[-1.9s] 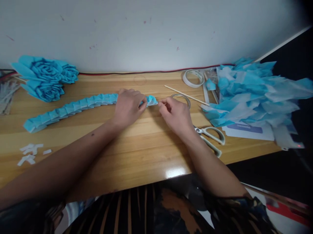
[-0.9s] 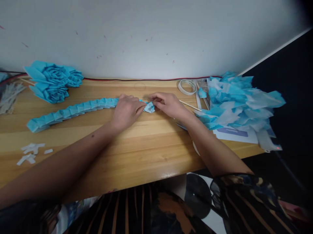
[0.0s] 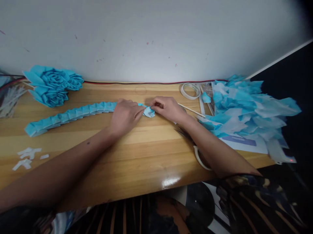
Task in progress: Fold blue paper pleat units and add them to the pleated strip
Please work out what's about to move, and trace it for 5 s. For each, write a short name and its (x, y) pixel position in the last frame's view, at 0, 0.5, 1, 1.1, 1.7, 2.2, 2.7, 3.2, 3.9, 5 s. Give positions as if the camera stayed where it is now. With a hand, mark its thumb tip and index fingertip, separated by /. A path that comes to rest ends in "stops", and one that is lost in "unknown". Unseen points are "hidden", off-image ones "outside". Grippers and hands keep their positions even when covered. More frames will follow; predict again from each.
left hand: (143, 110)/(144, 113) (144, 113)/(145, 116) (142, 112)/(141, 116) (142, 111)/(141, 115) (142, 110)/(143, 113) (142, 113)/(142, 117) (141, 111)/(142, 115) (141, 113)/(142, 116) (141, 116)/(141, 119) (139, 118)/(137, 123)
right hand: (153, 107)/(150, 108) (156, 107)/(150, 110) (156, 106)/(150, 110) (155, 106)/(150, 109) (152, 110)/(150, 115) (155, 106)/(149, 108) (151, 107)/(145, 107) (150, 108)/(148, 109) (154, 110)/(146, 115) (156, 110)/(152, 111)

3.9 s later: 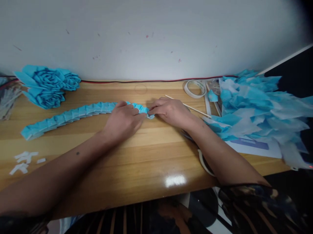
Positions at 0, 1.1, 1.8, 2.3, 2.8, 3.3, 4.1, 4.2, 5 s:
right hand: (155, 110)/(147, 116) (157, 111)/(153, 111) (157, 115)/(156, 118) (158, 109)/(153, 110) (160, 108)/(151, 112) (154, 107)/(148, 109) (152, 109)/(150, 111) stops

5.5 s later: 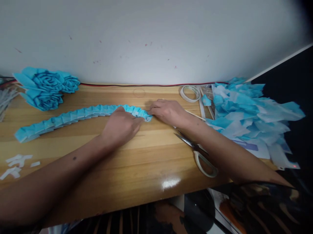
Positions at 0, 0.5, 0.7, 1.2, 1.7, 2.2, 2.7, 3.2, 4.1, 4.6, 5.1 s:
right hand: (152, 112)/(148, 115) (152, 117)/(149, 118) (150, 116)/(148, 118) (150, 116)/(148, 119) (150, 116)/(147, 119) (160, 103)/(151, 104) (158, 110)/(148, 109) (155, 111)/(147, 112) (162, 115)/(155, 119) (154, 115)/(144, 117) (160, 115)/(154, 122)

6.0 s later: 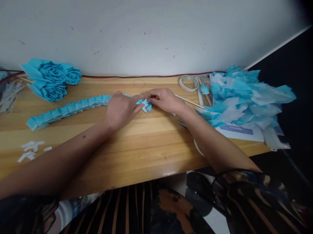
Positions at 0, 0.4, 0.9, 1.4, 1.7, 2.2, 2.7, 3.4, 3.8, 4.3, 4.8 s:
left hand: (142, 103)/(139, 101) (138, 100)/(136, 103) (140, 99)/(137, 102) (142, 102)/(139, 104) (138, 105)/(134, 114) (138, 109)/(138, 114) (138, 109)/(139, 113) (138, 108)/(139, 114) (137, 109)/(138, 114) (138, 110)/(138, 114) (138, 107)/(139, 111)
right hand: (149, 100)/(143, 101) (151, 98)/(143, 100) (148, 102)/(145, 103) (150, 101)/(146, 102) (151, 101)/(147, 104) (160, 96)/(151, 100) (158, 99)/(151, 103) (156, 102)/(147, 105) (151, 105)/(148, 108) (148, 105)/(147, 109) (148, 105)/(146, 109)

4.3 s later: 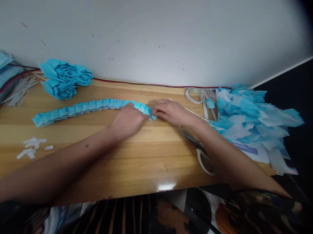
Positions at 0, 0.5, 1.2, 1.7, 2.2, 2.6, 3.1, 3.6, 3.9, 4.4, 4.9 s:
right hand: (154, 113)/(153, 117) (153, 113)/(151, 117) (187, 123)/(178, 123) (173, 117)/(164, 114) (162, 112)/(152, 111) (162, 112)/(154, 111) (161, 108)/(153, 109) (158, 114)/(150, 114) (160, 113)/(153, 115) (155, 115)/(151, 116) (156, 114)/(153, 116)

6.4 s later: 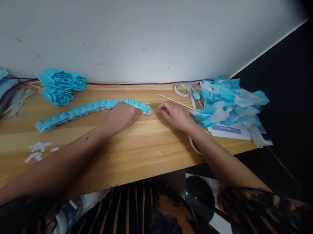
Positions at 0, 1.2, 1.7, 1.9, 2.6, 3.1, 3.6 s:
right hand: (163, 110)/(158, 109) (150, 106)/(150, 107) (148, 106)/(148, 110) (149, 106)/(146, 107) (150, 106)/(147, 108) (151, 107)/(148, 111) (153, 107)/(147, 111)

